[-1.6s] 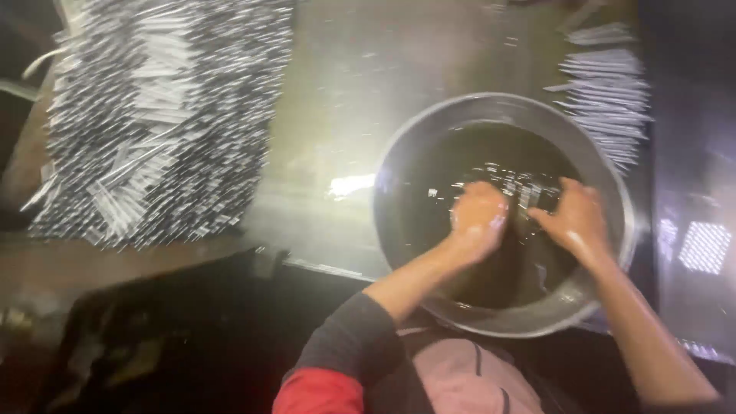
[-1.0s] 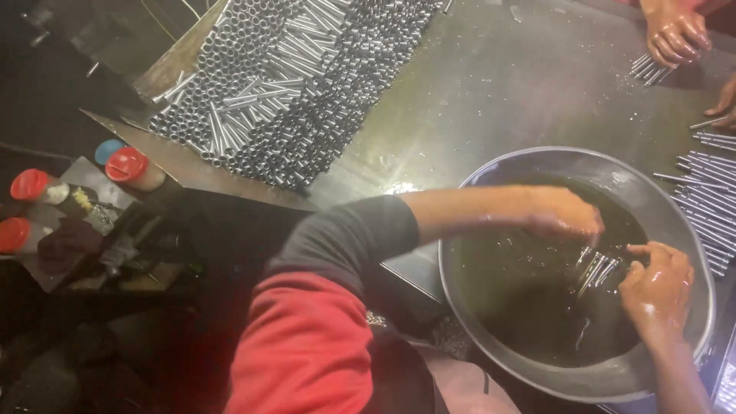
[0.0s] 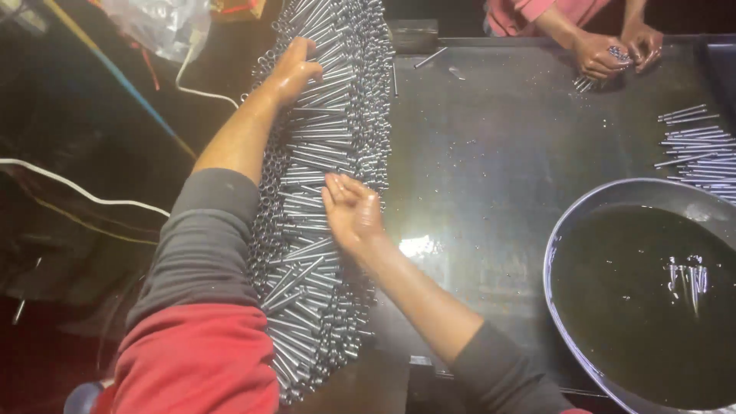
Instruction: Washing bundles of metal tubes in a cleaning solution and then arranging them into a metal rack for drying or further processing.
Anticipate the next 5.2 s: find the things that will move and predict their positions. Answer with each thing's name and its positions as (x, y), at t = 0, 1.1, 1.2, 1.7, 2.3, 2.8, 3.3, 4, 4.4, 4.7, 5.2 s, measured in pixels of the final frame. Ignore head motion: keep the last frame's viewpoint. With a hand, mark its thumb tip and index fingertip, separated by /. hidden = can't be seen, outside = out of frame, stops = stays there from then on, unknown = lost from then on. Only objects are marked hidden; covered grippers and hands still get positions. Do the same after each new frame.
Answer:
bundle of metal tubes: (320, 129) (331, 123) (331, 129) (333, 120) (416, 110) (487, 268) (495, 297) (583, 277) (598, 289) (607, 285) (614, 284)
left hand: (318, 80)/(315, 51) (334, 76)/(321, 98) (339, 83)/(324, 104) (347, 71)/(332, 102) (453, 25)/(420, 76) (489, 234)/(487, 230) (460, 277)/(499, 268) (599, 236)/(602, 244) (579, 270)/(565, 271) (571, 282)/(568, 276) (660, 292)/(653, 299)
right hand: (342, 183)/(342, 181) (288, 133)/(338, 160) (287, 147)/(335, 161) (290, 147)/(343, 149) (379, 145)/(415, 119) (476, 295)/(511, 263) (495, 329)/(514, 280) (599, 268)/(596, 270) (621, 281)/(643, 289) (656, 279)/(677, 277) (662, 288)/(654, 269)

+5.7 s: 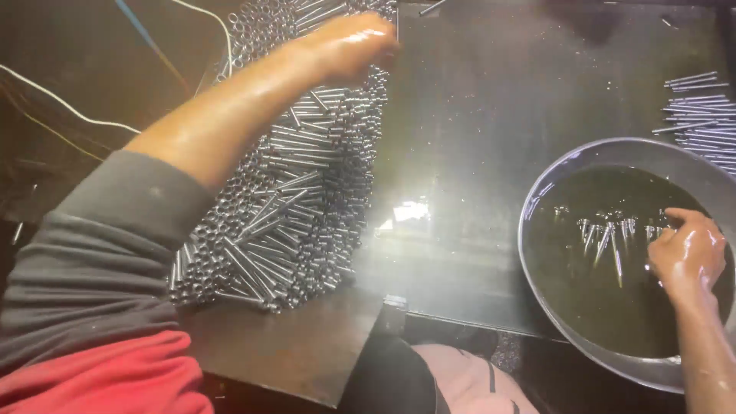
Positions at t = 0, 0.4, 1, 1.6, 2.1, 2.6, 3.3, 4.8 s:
bundle of metal tubes: hidden (319, 81) (319, 81) (319, 81) (327, 81) (330, 85) (329, 81) (721, 250)
single metal tube: hidden hidden hidden (383, 147) (383, 147) (402, 155) (428, 163) hidden
left hand: (364, 70)/(383, 73) (292, 98)/(308, 74) (315, 58)/(323, 67) (315, 118)/(335, 49) (327, 115)/(335, 67) (326, 122)/(337, 74) (316, 98)/(331, 81) (699, 252)/(670, 245)
right hand: (676, 236)/(669, 216) (630, 202)/(638, 187) (611, 200)/(613, 187) (569, 184)/(575, 169) (403, 182)/(404, 160) (407, 179)/(408, 176) (442, 155)/(436, 165) (707, 257)/outside

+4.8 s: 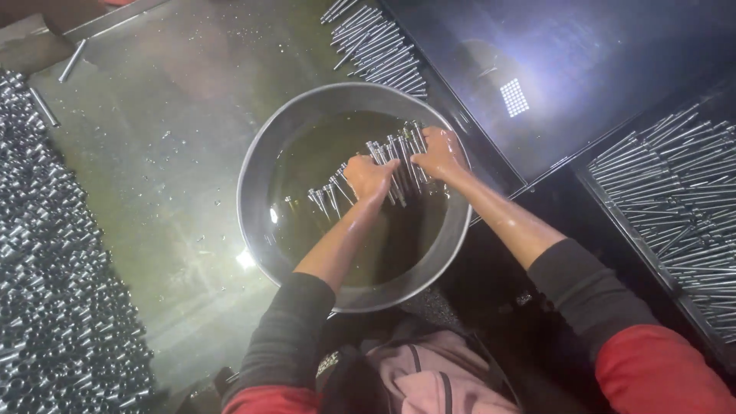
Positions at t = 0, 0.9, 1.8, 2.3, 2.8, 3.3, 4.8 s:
bundle of metal tubes: (400, 159) (385, 173) hidden hidden hidden hidden hidden
single metal tube: hidden hidden hidden outside outside outside (175, 281)
left hand: (397, 165)/(380, 172) (375, 203)/(375, 206) (348, 189)/(366, 188) outside outside outside outside
right hand: (413, 160)/(425, 135) (405, 191)/(404, 171) (387, 159)/(381, 162) unknown

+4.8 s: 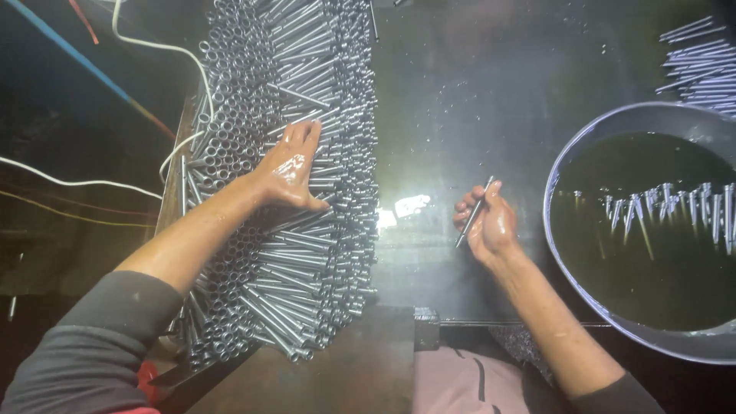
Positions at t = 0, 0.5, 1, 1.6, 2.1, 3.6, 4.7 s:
single metal tube: (475, 212) (474, 219) (472, 226) (475, 221) (476, 221) hidden hidden
bundle of metal tubes: (311, 173) (313, 179) (314, 187) (313, 184) (318, 191) (677, 229) (622, 215)
left hand: (329, 216)/(318, 124) (321, 218)/(318, 135) (322, 223)/(320, 152) (308, 215)/(315, 174) (317, 224)/(318, 185) (717, 229)/(684, 233) (631, 233)/(623, 169)
right hand: (501, 181)/(477, 194) (496, 188)/(477, 202) (495, 196)/(474, 209) (496, 192)/(478, 207) (473, 195)/(474, 209) (682, 257)/(696, 239) (689, 242)/(686, 249)

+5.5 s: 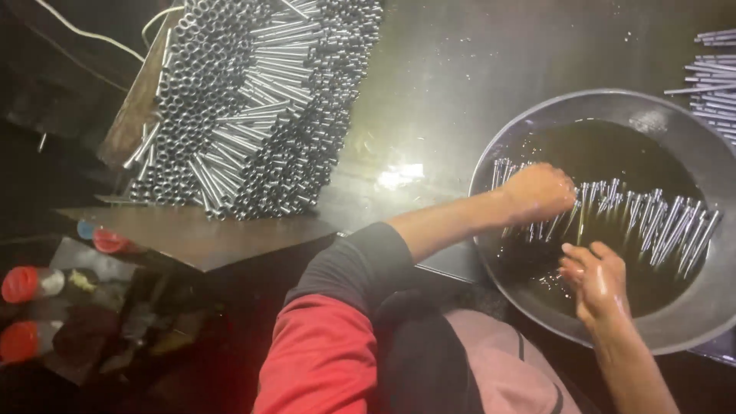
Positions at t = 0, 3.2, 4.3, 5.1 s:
bundle of metal tubes: (241, 138) (230, 56) (622, 217) (611, 211)
left hand: (559, 199)/(556, 204) (252, 81)/(254, 31) (629, 206)/(582, 184) (625, 221)/(626, 160)
right hand: (562, 247)/(596, 240) (598, 220)/(611, 207) (644, 220)/(682, 212) (644, 312)/(612, 305)

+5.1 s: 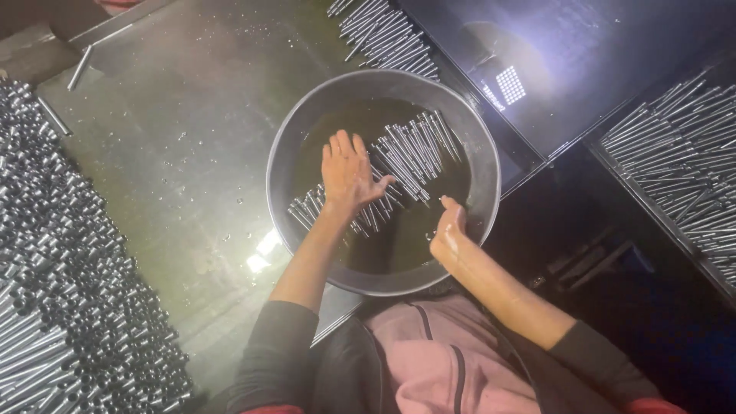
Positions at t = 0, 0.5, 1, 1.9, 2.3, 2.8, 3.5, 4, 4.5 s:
bundle of metal tubes: (379, 178) (378, 185) (378, 174) (375, 180) (378, 180) (373, 174) (389, 166) (395, 164) (374, 186)
left hand: (392, 177)/(353, 140) (388, 185)/(368, 151) (375, 182)/(364, 146) (383, 182)/(365, 147) (387, 162)/(368, 132) (384, 134)/(381, 133) (419, 135)/(404, 121) (427, 131)/(414, 118) (384, 182)/(373, 139)
right hand: (466, 204)/(453, 214) (415, 193)/(422, 202) (419, 273)/(412, 239) (444, 218)/(422, 219) (427, 190)/(420, 208) (439, 193)/(433, 211) (444, 169)/(447, 182) (444, 164)/(451, 179) (433, 201)/(418, 215)

